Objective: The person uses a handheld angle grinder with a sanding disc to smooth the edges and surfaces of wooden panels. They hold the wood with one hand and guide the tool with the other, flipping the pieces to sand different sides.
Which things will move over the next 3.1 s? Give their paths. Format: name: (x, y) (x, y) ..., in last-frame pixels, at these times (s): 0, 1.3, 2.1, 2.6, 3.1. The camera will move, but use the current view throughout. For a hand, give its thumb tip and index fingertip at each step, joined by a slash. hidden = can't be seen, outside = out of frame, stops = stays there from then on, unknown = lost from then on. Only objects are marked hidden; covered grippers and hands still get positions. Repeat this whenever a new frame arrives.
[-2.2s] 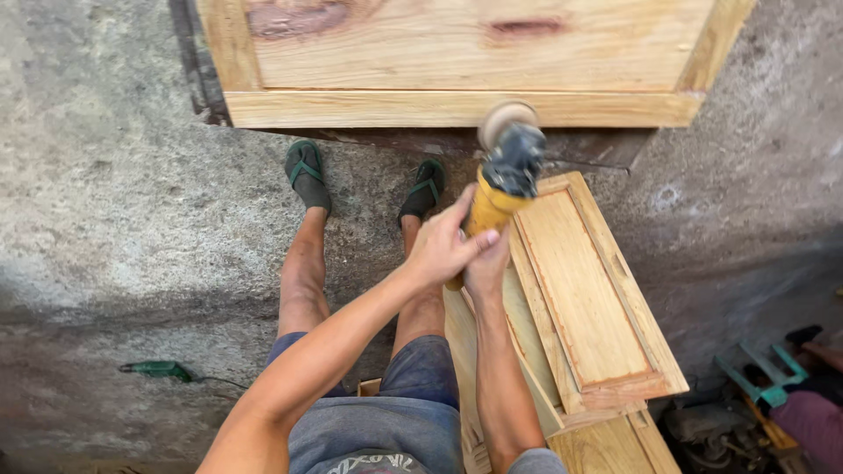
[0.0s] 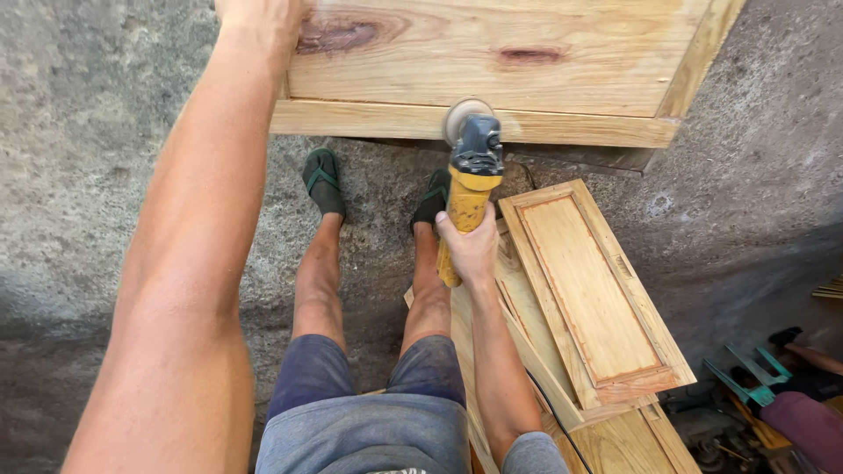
yellow and black angle grinder: (472, 182) (566, 169) (594, 178) (611, 175) (625, 171)
left hand: (320, 80)/outside (301, 104)/(343, 10) (405, 128)/(415, 19) (397, 132)/(402, 18) (395, 135)/(396, 20)
right hand: (437, 214)/(464, 200) (537, 198)/(556, 190) (564, 203)/(579, 198) (583, 200)/(593, 196) (598, 195)/(606, 191)

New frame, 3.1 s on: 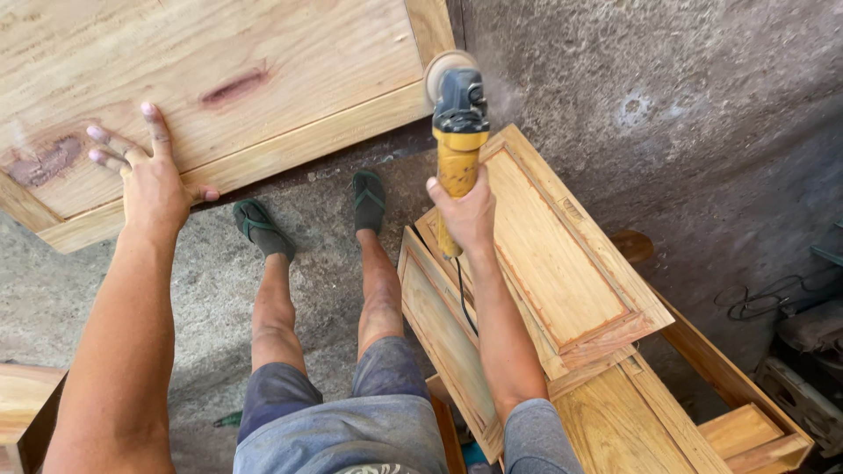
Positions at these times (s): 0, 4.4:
yellow and black angle grinder: (458, 140) (199, 253)
left hand: (220, 197)/(140, 105) (69, 186)/(44, 158)
right hand: (428, 184)/(454, 167) (201, 292)/(230, 261)

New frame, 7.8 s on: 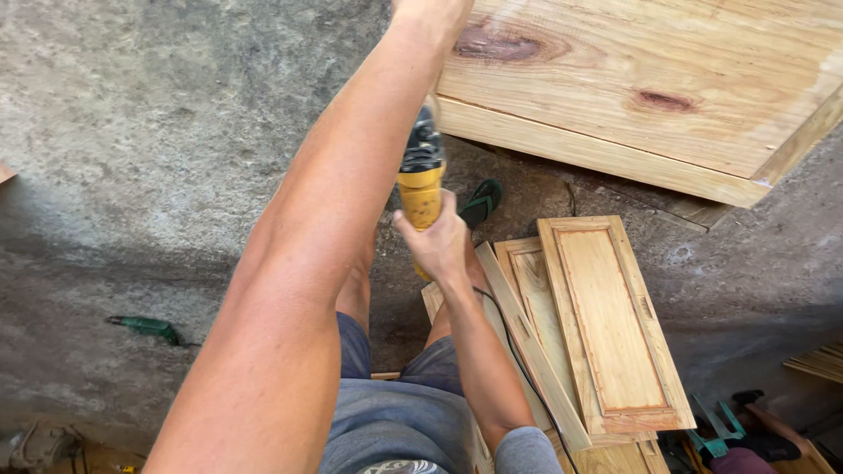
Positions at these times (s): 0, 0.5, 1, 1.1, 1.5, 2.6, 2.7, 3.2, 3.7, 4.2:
yellow and black angle grinder: (420, 179) (512, 196) (469, 191) (484, 198) (620, 226) (580, 221) (551, 211) (469, 171) (402, 132) (411, 142)
right hand: (394, 213)/(428, 193) (480, 221)/(508, 213) (457, 228)/(485, 210) (472, 231)/(498, 215) (585, 245)/(603, 238) (546, 249)/(568, 232) (518, 241)/(542, 222) (445, 205)/(467, 185) (394, 182)/(419, 154) (398, 191)/(427, 163)

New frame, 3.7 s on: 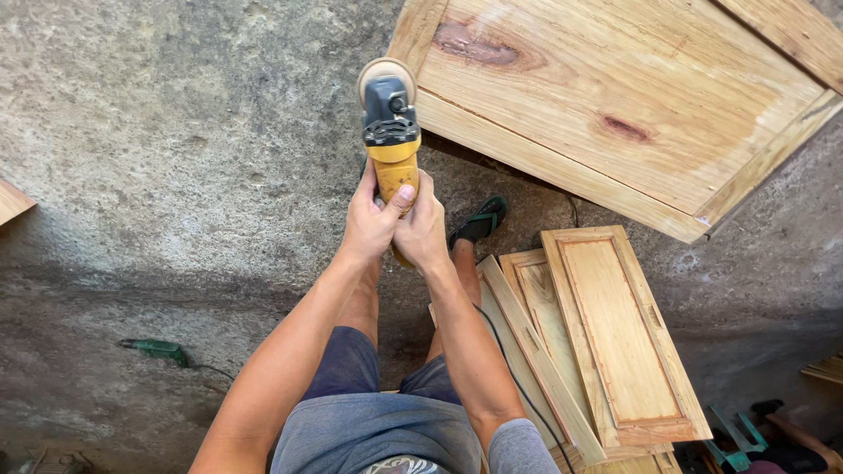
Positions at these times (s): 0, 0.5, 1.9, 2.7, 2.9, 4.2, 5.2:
yellow and black angle grinder: (393, 150) (402, 160) (532, 230) (558, 244) (583, 258) (609, 268) (627, 270)
left hand: (416, 184)/(393, 141) (425, 195)/(406, 153) (550, 269)/(529, 231) (573, 278)/(552, 235) (597, 291)/(573, 244) (531, 166)/(572, 102) (531, 167)/(575, 101)
right hand: (387, 199)/(411, 172) (391, 207)/(419, 181) (513, 260)/(530, 248) (535, 265)/(553, 255) (554, 274)/(572, 266) (593, 285)/(605, 279) (606, 284)/(610, 280)

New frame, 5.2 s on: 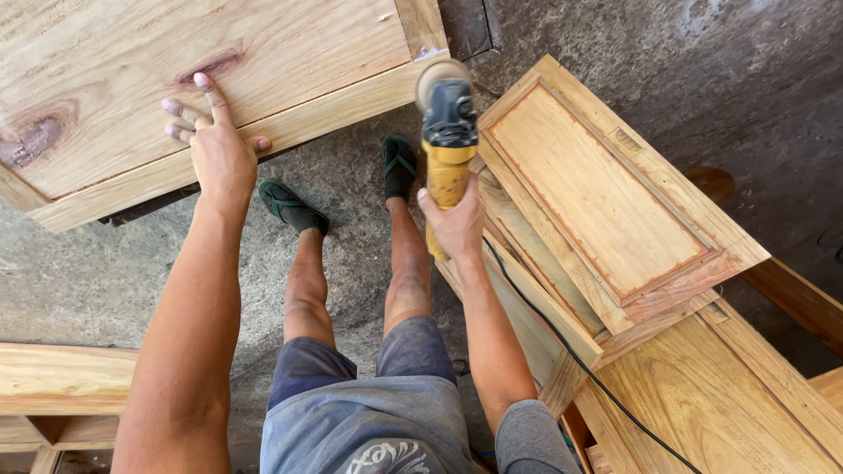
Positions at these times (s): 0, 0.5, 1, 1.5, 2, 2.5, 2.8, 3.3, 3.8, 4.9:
yellow and black angle grinder: (448, 154) (436, 163) (407, 172) (389, 168) (410, 158) (350, 138) (179, 125) (53, 110) (34, 101) (75, 92)
left hand: (267, 142)/(190, 70) (269, 143)/(196, 73) (268, 142)/(192, 72) (270, 145)/(197, 81) (275, 141)/(207, 74) (274, 137)/(209, 86) (189, 172)/(167, 133) (47, 142)/(52, 113) (24, 134)/(40, 111) (57, 126)/(77, 102)
right hand: (417, 196)/(445, 177) (412, 200)/(440, 179) (394, 208)/(425, 185) (380, 207)/(409, 177) (395, 200)/(424, 169) (331, 196)/(356, 161) (181, 188)/(207, 150) (83, 163)/(94, 123) (60, 155)/(70, 119) (96, 135)/(111, 112)

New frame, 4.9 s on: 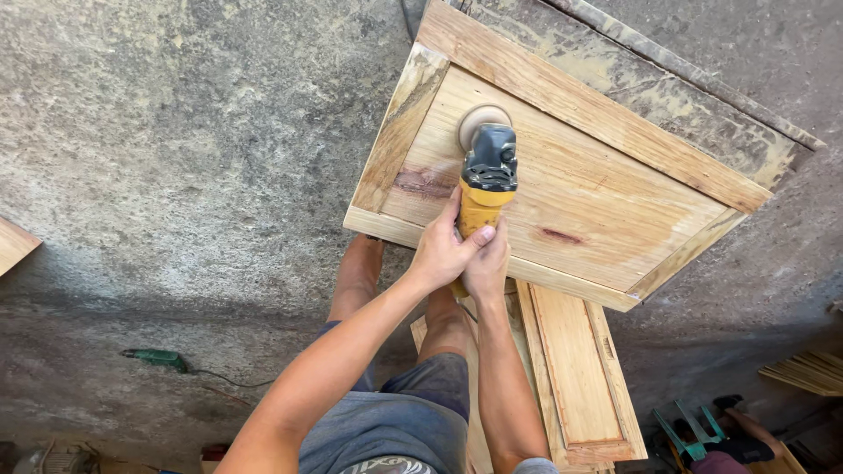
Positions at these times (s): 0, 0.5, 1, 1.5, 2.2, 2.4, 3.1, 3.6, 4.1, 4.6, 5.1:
yellow and black angle grinder: (485, 195) (451, 176) (487, 199) (553, 225) (564, 231) (537, 212) (485, 185) (501, 189) (598, 227) (601, 227) (630, 246)
left hand: (489, 233)/(460, 184) (467, 216)/(440, 178) (502, 235)/(481, 195) (571, 261)/(549, 219) (580, 264)/(552, 224) (556, 247)/(534, 210) (506, 221)/(482, 182) (523, 225)/(498, 186) (607, 263)/(573, 217) (620, 263)/(595, 230) (651, 280)/(626, 249)
right hand: (468, 225)/(478, 210) (438, 217)/(455, 193) (469, 233)/(487, 214) (535, 253)/(553, 238) (546, 264)/(567, 243) (523, 250)/(547, 223) (468, 224)/(492, 200) (486, 228)/(509, 204) (575, 257)/(587, 244) (590, 261)/(606, 241) (616, 276)/(632, 257)

